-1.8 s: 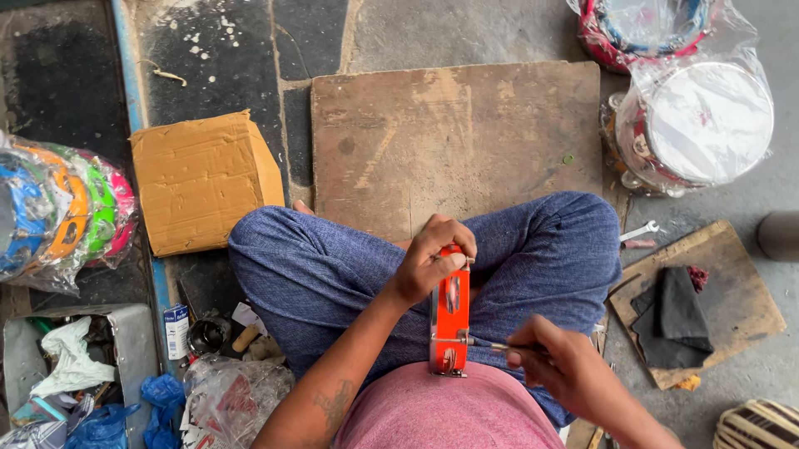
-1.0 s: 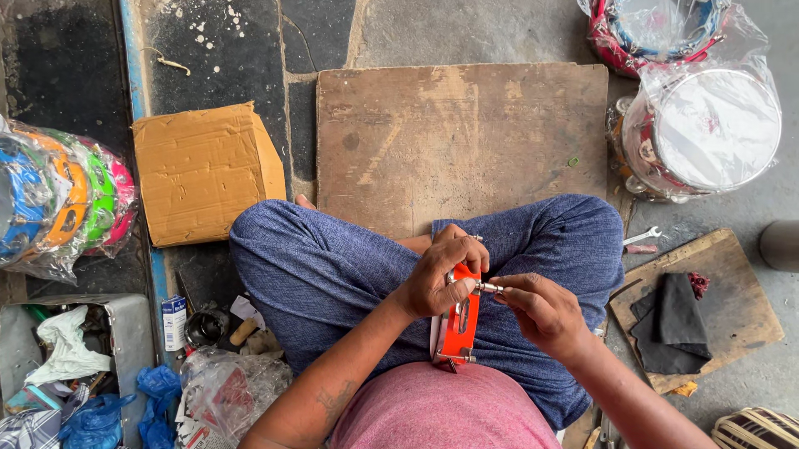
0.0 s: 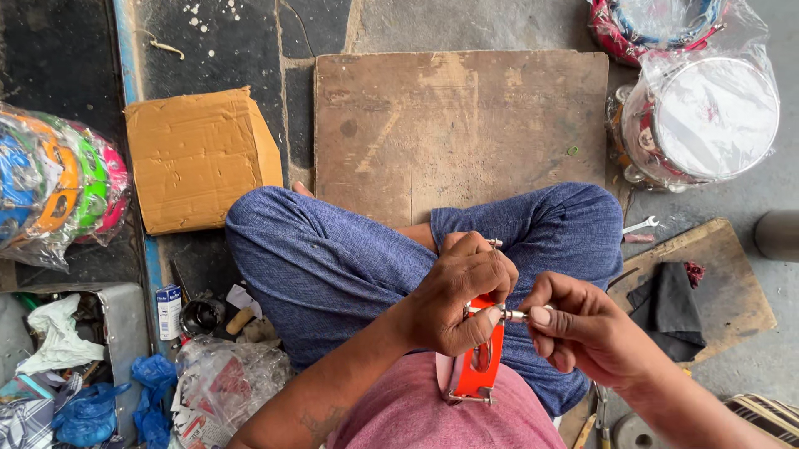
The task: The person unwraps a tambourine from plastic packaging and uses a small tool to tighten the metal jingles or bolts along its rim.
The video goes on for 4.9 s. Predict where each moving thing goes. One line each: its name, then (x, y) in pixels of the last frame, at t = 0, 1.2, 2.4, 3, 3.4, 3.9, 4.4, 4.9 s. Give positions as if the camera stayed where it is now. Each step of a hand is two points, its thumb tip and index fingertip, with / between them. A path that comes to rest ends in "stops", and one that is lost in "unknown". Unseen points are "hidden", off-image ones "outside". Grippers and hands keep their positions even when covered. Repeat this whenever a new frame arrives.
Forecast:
red-orange tambourine: (476, 339) (518, 309) (544, 323) (547, 325) (546, 322) (562, 285) (566, 321) (544, 323)
small metal tuning wrench: (523, 317) (545, 341) (590, 308) (592, 316) (586, 308) (594, 325) (602, 341) (583, 373)
left hand: (493, 320)/(489, 301) (526, 313)/(536, 292) (580, 276)/(595, 279) (579, 275)/(605, 274) (572, 275)/(601, 271) (578, 293)/(603, 286) (611, 243)/(607, 235) (581, 244)/(577, 265)
right hand: (541, 308)/(531, 314) (558, 337)/(549, 337) (597, 319)/(610, 316) (582, 325)/(609, 319) (588, 316)/(604, 311) (622, 333)/(626, 334) (625, 348)/(629, 351) (588, 381)/(599, 371)

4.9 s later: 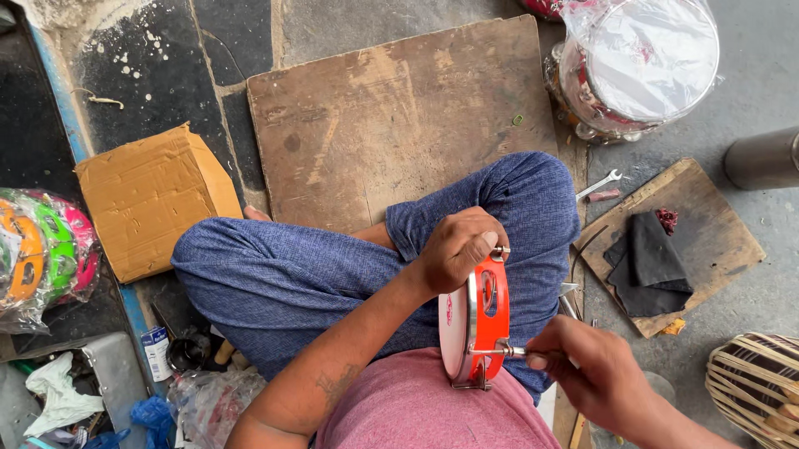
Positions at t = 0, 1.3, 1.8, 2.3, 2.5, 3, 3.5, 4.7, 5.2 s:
red-orange tambourine: (476, 314) (473, 322) (487, 333) (487, 323) (488, 326) (478, 332) (476, 334) (479, 339) (483, 321)
small metal tuning wrench: (524, 354) (520, 295) (533, 326) (528, 356) (519, 363) (536, 349) (522, 332) (526, 335) (527, 343)
left hand: (494, 231)/(501, 249) (492, 271)/(543, 243) (498, 305)/(546, 278) (497, 289)/(525, 255) (523, 249)/(525, 263) (501, 307)/(502, 290) (498, 303)/(501, 295) (498, 310)/(509, 299) (508, 233)/(511, 257)
right hand: (529, 361)/(539, 350) (524, 307)/(532, 297) (559, 318)/(556, 318) (546, 344)/(547, 348) (539, 359)/(534, 360) (551, 362)/(544, 333) (522, 342)/(532, 331) (526, 347)/(530, 323) (542, 347)/(532, 346)

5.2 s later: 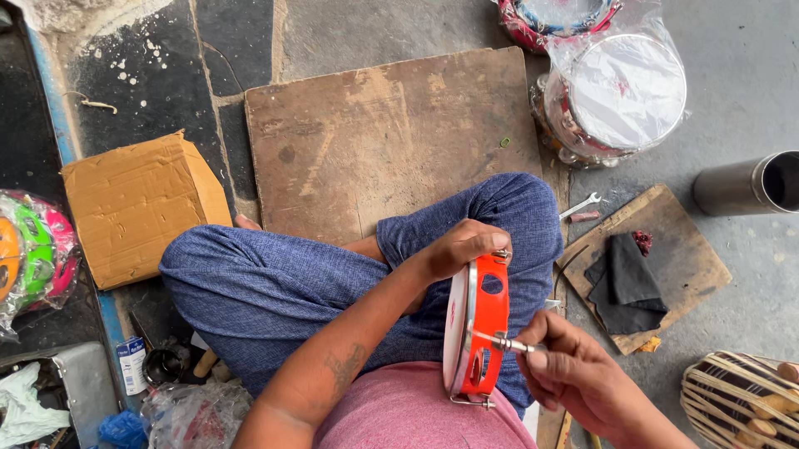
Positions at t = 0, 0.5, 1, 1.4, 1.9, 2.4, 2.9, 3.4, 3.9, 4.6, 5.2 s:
red-orange tambourine: (478, 327) (472, 336) (473, 339) (475, 338) (475, 339) (479, 346) (486, 330) (466, 332) stops
small metal tuning wrench: (522, 348) (523, 316) (525, 311) (526, 307) (527, 312) (530, 317) (530, 345) (521, 368) (523, 299) stops
left hand: (503, 240)/(504, 264) (496, 291)/(494, 292) (501, 297)/(503, 295) (500, 295)/(510, 290) (502, 301)/(512, 293) (504, 307)/(510, 300) (508, 251)/(513, 258) (498, 289)/(498, 293) (488, 279)/(502, 281) (482, 279)/(491, 280) (485, 284)/(493, 285)
right hand: (536, 351)/(526, 351) (529, 328)/(542, 312) (530, 321)/(533, 311) (525, 315)/(539, 311) (544, 308)/(543, 307) (540, 311)/(540, 316) (555, 337)/(542, 343) (523, 382)/(513, 364) (524, 305)/(538, 298) (515, 303)/(523, 299) (529, 296)/(536, 294)

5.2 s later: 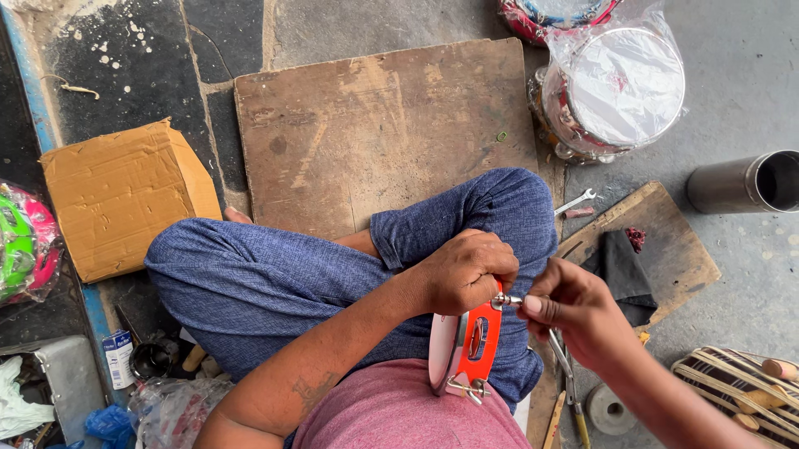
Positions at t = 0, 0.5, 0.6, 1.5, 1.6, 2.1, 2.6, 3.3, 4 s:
red-orange tambourine: (467, 337) (465, 336) (465, 336) (474, 332) (465, 331) (459, 342) (460, 346) (457, 351) (465, 320)
small metal tuning wrench: (519, 302) (511, 298) (512, 300) (505, 381) (524, 394) (510, 327) (513, 333) (504, 332) (529, 355)
left hand: (488, 287)/(496, 288) (485, 284)/(495, 282) (487, 286)/(496, 284) (504, 273)/(502, 281) (485, 276)/(487, 282) (484, 311)/(489, 308) (482, 316)/(494, 311) (474, 313)/(491, 313) (484, 264)/(493, 267)
right hand: (532, 300)/(538, 297) (506, 325)/(515, 291) (506, 319)/(515, 288) (514, 380)/(519, 389) (522, 403)/(520, 393) (518, 338)/(528, 325) (519, 345)/(531, 337) (509, 333)/(510, 323) (537, 363)/(537, 351)

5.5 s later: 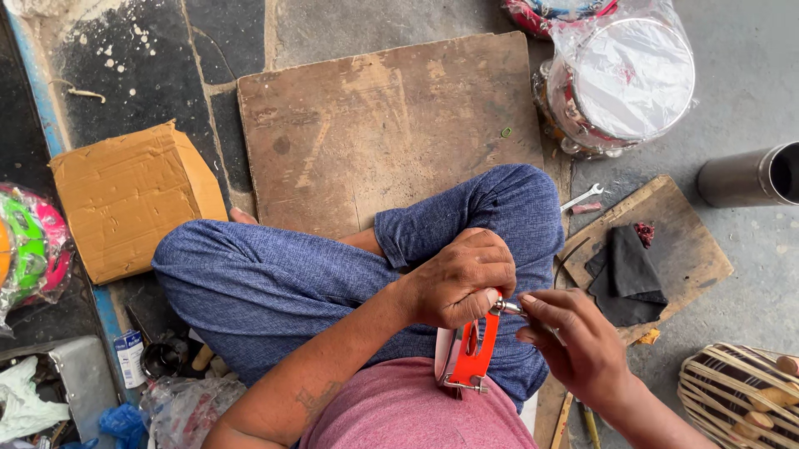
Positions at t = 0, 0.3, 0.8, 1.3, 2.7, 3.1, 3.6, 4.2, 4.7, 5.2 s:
red-orange tambourine: (468, 339) (470, 341) (476, 322) (475, 320) (484, 333) (481, 313) (476, 319) (472, 325) (477, 335) (473, 329)
small metal tuning wrench: (516, 311) (517, 312) (517, 349) (530, 350) (528, 311) (522, 313) (521, 368) (519, 307) (525, 320) (516, 311)
left hand: (490, 302)/(499, 293) (493, 304)/(500, 298) (499, 242)/(501, 257) (485, 267)/(496, 280) (504, 292)/(545, 267) (515, 223)/(525, 241) (504, 286)/(503, 282) (482, 280)/(528, 261) (505, 294)/(541, 277) (487, 286)/(526, 264)
right hand: (518, 334)/(528, 301) (528, 309)/(526, 317) (536, 341)/(529, 349) (528, 363)/(525, 348) (533, 320)/(541, 302) (542, 303)/(537, 320) (527, 369)/(527, 361) (522, 318)/(526, 306) (534, 325)/(542, 312) (519, 329)/(527, 301)

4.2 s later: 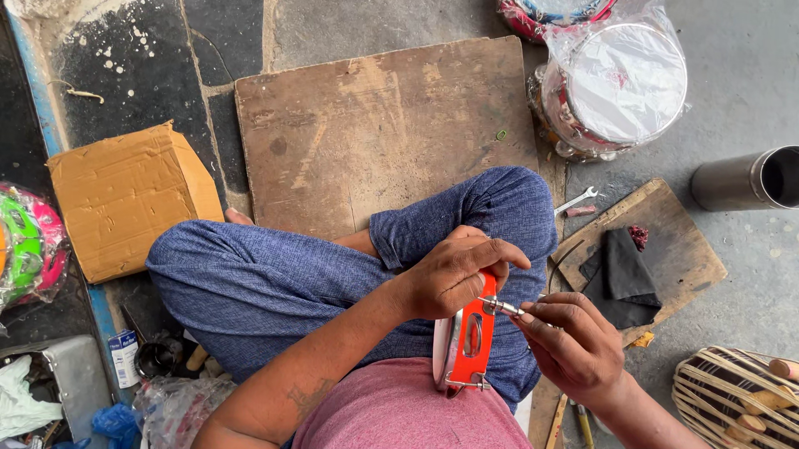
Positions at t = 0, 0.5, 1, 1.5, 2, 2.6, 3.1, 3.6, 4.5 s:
small metal tuning wrench: (513, 311) (519, 323) (510, 315) (508, 322) (533, 328) (529, 310) (525, 302) (513, 296) (511, 344)
left hand: (476, 284)/(522, 265) (499, 298)/(535, 281) (481, 290)/(519, 268) (492, 223)/(505, 217) (490, 279)/(502, 285) (494, 293)/(511, 291) (486, 284)/(500, 282) (478, 287)/(490, 283) (494, 253)/(497, 269)
right hand: (516, 322)/(519, 310) (528, 328)/(537, 315) (513, 333)/(521, 305) (526, 326)/(515, 327) (543, 348)/(541, 330) (531, 325)/(539, 316) (521, 305)/(532, 305) (513, 303)/(525, 299) (532, 342)/(525, 334)

